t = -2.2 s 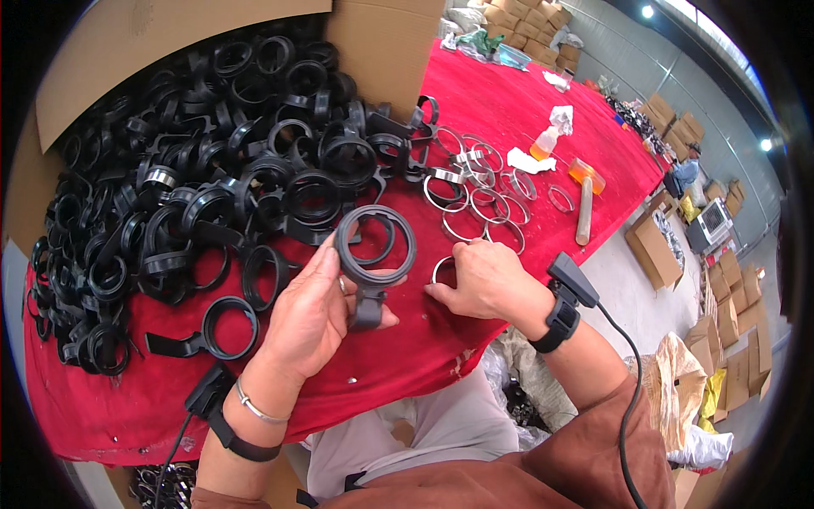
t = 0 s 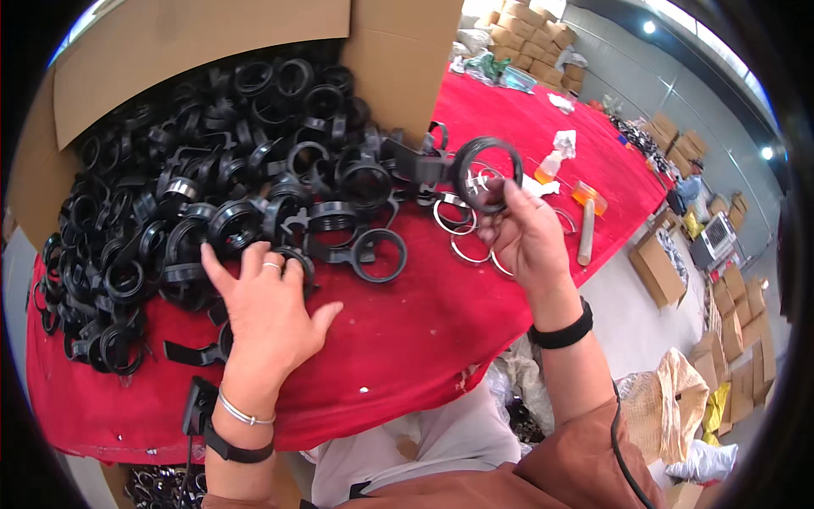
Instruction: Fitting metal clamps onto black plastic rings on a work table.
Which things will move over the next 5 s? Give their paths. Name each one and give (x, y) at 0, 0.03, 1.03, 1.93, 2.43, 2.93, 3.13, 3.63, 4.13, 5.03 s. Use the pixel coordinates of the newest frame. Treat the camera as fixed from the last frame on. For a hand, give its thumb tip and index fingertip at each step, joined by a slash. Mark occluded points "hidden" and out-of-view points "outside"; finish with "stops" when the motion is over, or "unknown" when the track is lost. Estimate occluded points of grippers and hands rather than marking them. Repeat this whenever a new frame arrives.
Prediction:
black plastic ring with bracket: (487, 174) (480, 182) (396, 300) (401, 282) (398, 285) (392, 281) (289, 250) (202, 326) (212, 317) (212, 317)
black plastic ring with bracket: (239, 341) (239, 341) (239, 341) (239, 341) (239, 341) (239, 341) (242, 343) (248, 348) (254, 325) (254, 325)
black plastic ring with bracket: (378, 255) (378, 255) (378, 255) (378, 255) (378, 255) (378, 255) (378, 255) (377, 250) (398, 325) (400, 304)
silver metal clamp band: hidden hidden (503, 261) (424, 288) (400, 285) (393, 282) (295, 248) (213, 325) (216, 315) (216, 315)
left hand: (319, 306)/(295, 262) (322, 301)/(295, 257) (364, 299)/(384, 311) (369, 288)/(386, 254) (384, 291)/(388, 259) (375, 287)/(385, 264) (300, 284)/(275, 248) (236, 364)/(185, 310) (364, 340)/(359, 293) (385, 328)/(373, 309)
right hand: (510, 184)/(492, 185) (499, 196)/(481, 196) (505, 282)/(512, 233) (428, 333)/(420, 243) (406, 316)/(405, 235) (416, 206)/(400, 253) (394, 225)/(378, 242) (390, 278)/(388, 263) (412, 331)/(405, 313) (655, 507)/outside

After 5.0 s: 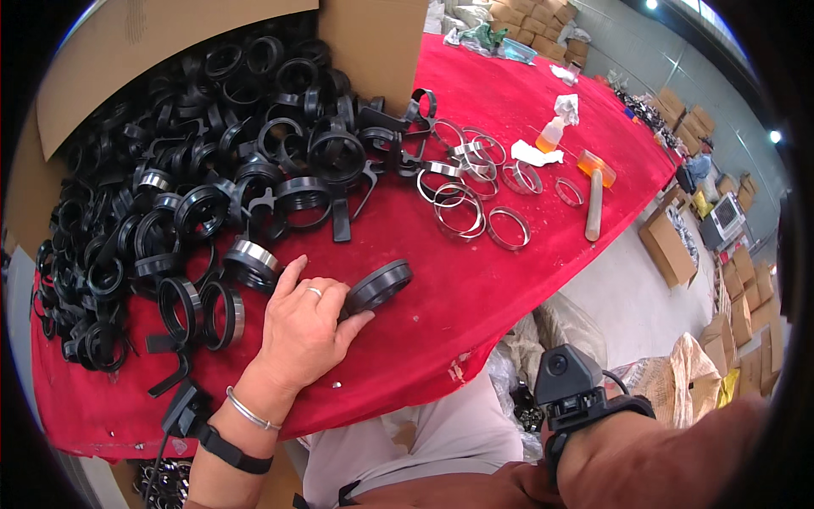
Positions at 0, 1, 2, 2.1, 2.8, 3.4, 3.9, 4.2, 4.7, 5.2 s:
black plastic ring with bracket: (378, 288) (350, 253) (320, 229) (318, 228) (345, 244) (358, 255) (223, 247) (237, 277) (236, 284) (236, 291)
black plastic ring with bracket: (303, 202) (303, 202) (303, 202) (303, 202) (303, 202) (303, 202) (303, 202) (307, 196) (445, 175) (404, 306)
silver metal clamp band: (457, 209) (458, 206) (409, 289) (405, 293) (358, 244) (361, 256) (232, 250) (251, 275) (249, 286) (246, 298)
left hand: (362, 315)/(346, 294) (339, 293)/(332, 284) (275, 246)/(311, 229) (276, 245)/(308, 226) (315, 259)/(333, 226) (328, 262)/(344, 256) (233, 294)/(198, 245) (265, 327)/(231, 266) (325, 321)/(313, 260) (370, 305)/(376, 319)

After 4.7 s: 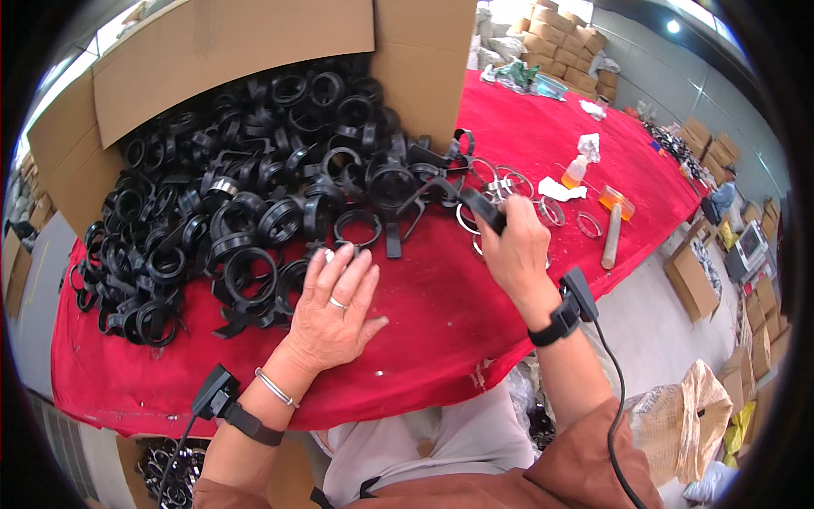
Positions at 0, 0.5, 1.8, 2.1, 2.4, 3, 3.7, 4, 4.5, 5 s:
black plastic ring with bracket: (482, 211) (446, 313) (414, 378) (412, 377) (404, 367) (414, 357) (411, 358) (414, 366) (396, 394) (202, 322)
silver metal clamp band: (530, 257) (530, 257) (530, 257) (473, 324) (474, 327) (472, 312) (423, 359) (412, 366) (390, 395) (201, 324)
left hand: (375, 323)/(374, 270) (417, 311)/(419, 325) (377, 391)/(394, 375) (376, 389)/(388, 368) (371, 386)/(383, 359) (388, 373)/(396, 348) (390, 374)/(394, 344) (408, 387)/(409, 356) (404, 413)/(386, 396) (212, 351)/(206, 318)
right hand: (478, 216)/(502, 213) (475, 324)/(487, 271) (490, 362)/(496, 290) (489, 348)/(460, 294) (491, 343)/(469, 308) (464, 337)/(476, 285) (430, 390)/(422, 321) (430, 399)/(420, 330) (408, 318)/(396, 365) (402, 279)/(406, 258)

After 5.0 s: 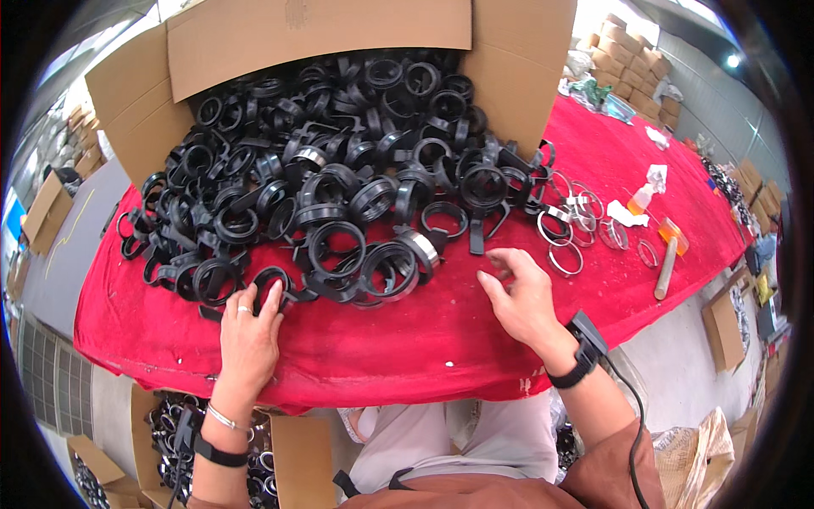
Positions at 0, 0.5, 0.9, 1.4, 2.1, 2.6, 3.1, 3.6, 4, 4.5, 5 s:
black plastic ring with bracket: (270, 288) (283, 269) stops
black plastic ring with bracket: (444, 219) (457, 227) (526, 340) (504, 385) (498, 362) (496, 358) (504, 350) (500, 352) (477, 300) (480, 268) (482, 275)
black plastic ring with bracket: (483, 187) (483, 187) (483, 187) (483, 187) (483, 187) (483, 187) (483, 187) (483, 187) (483, 187) (541, 164) (508, 352)
silver metal clamp band: (270, 289) (287, 269) hidden hidden hidden hidden hidden hidden hidden hidden hidden
silver metal clamp band: (565, 257) (565, 257) (565, 257) (558, 277) (565, 303) (553, 313) (518, 352) (503, 352) (479, 300) (480, 271) (482, 278)
left hand: (272, 318)/(273, 284) (388, 375)/(391, 361) (493, 367)/(487, 350) (486, 424)/(483, 408) (480, 401)/(481, 376) (461, 370)/(473, 344) (477, 373)/(477, 331) (487, 365)/(483, 345) (467, 312)/(462, 289) (484, 317)/(488, 265) (498, 342)/(506, 350)
right hand: (485, 275)/(492, 255) (469, 234)/(471, 230) (540, 341)/(547, 310) (549, 296)/(572, 256) (550, 323)/(578, 278) (562, 339)/(539, 293) (507, 389)/(516, 313) (536, 337)/(513, 304) (503, 241)/(484, 261) (565, 166)/(566, 153) (542, 297)/(546, 255)

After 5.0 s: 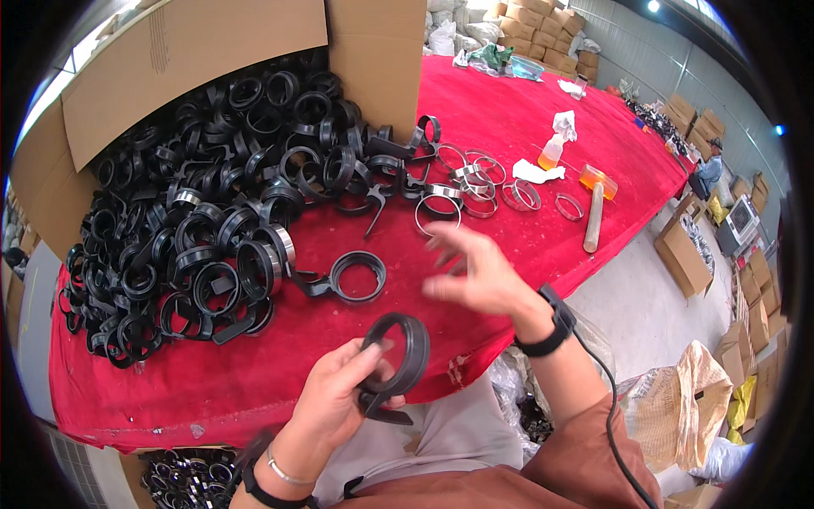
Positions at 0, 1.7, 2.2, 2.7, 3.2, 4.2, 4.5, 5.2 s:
black plastic ring with bracket: (394, 355) (394, 397) (378, 369) (382, 355) (381, 370) (310, 283) (303, 270) (355, 323)
black plastic ring with bracket: (440, 202) (440, 202) (440, 202) (440, 202) (440, 202) (439, 196) (434, 216) (442, 326)
silver metal clamp band: (438, 215) (444, 291) (442, 301) (403, 359) (385, 371) (305, 282) (298, 269) (330, 302)
left hand: (375, 349)/(393, 352) (365, 411)/(381, 391) (332, 376)/(359, 354) (348, 363)/(365, 332) (376, 384)/(364, 342) (301, 286)/(285, 255) (285, 272)/(267, 247) (416, 347)/(410, 310)
right hand: (428, 286)/(427, 238) (444, 310)/(447, 273) (460, 316)/(431, 279) (417, 387)/(395, 320) (399, 401)/(377, 337) (433, 218)/(439, 207) (434, 207)/(434, 210) (435, 234)/(448, 218)

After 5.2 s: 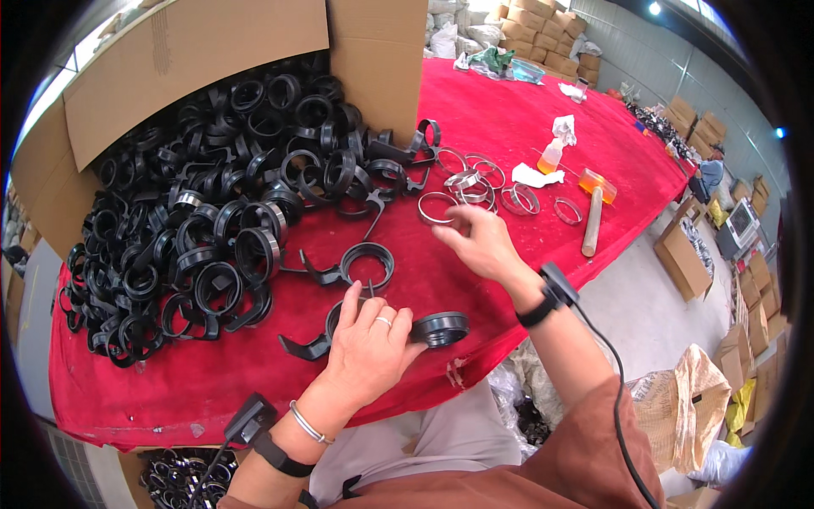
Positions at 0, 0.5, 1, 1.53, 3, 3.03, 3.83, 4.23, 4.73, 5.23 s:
black plastic ring with bracket: (348, 324) (348, 324) (348, 324) (348, 324) (348, 324) (348, 324) (348, 324) (334, 316) (343, 342) (354, 367)
black plastic ring with bracket: (439, 330) (444, 393) (417, 393) (421, 389) (405, 366) (405, 364) (451, 344) (441, 222) (396, 219) (396, 219)
silver metal clamp band: (329, 304) (355, 330) (355, 330) (355, 330) (355, 330) (355, 330) (355, 330) (338, 315) (344, 342) (356, 366)
silver metal clamp band: (438, 207) (441, 215) (464, 271) (481, 275) (413, 366) (413, 364) (450, 345) (440, 220) (395, 218) (395, 218)
left hand: (414, 350)/(408, 313) (431, 420)/(416, 400) (379, 403)/(401, 402) (377, 397)/(405, 397) (378, 380)/(383, 345) (379, 380)/(384, 344) (420, 388)/(406, 352) (336, 351)/(342, 333) (323, 352)/(335, 324) (336, 353)/(338, 337)
right hand: (434, 238)/(447, 222) (435, 231)/(461, 200) (477, 294)/(469, 253) (467, 309)/(494, 243) (420, 397)/(420, 324) (419, 398)/(419, 325) (446, 261)/(441, 323) (467, 182)/(441, 207) (342, 257)/(350, 304) (356, 281)/(353, 325)

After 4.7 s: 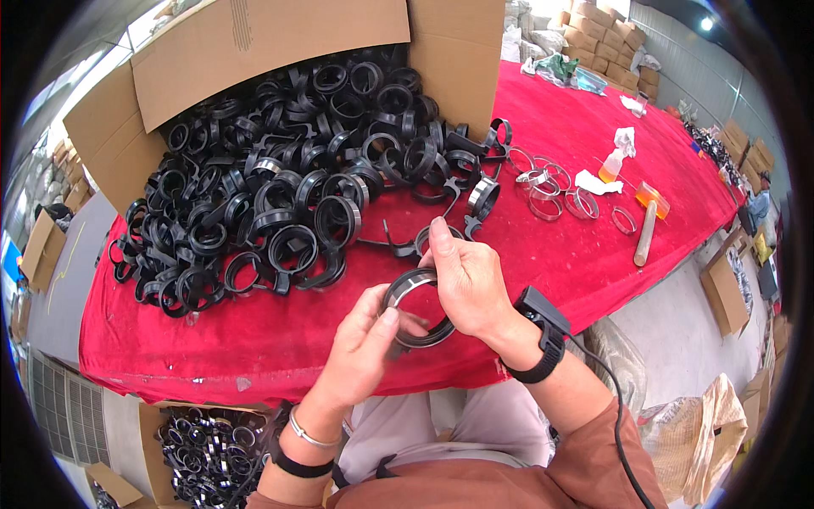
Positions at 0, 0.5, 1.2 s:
black plastic ring with bracket: (418, 308) (424, 334) hidden
silver metal clamp band: (420, 308) (427, 333) hidden
left hand: (399, 315)/(412, 292) (411, 317)/(414, 304) (394, 333)/(401, 285)
right hand: (432, 226)/(429, 274) (442, 251)/(429, 295) (476, 199)/(497, 174)

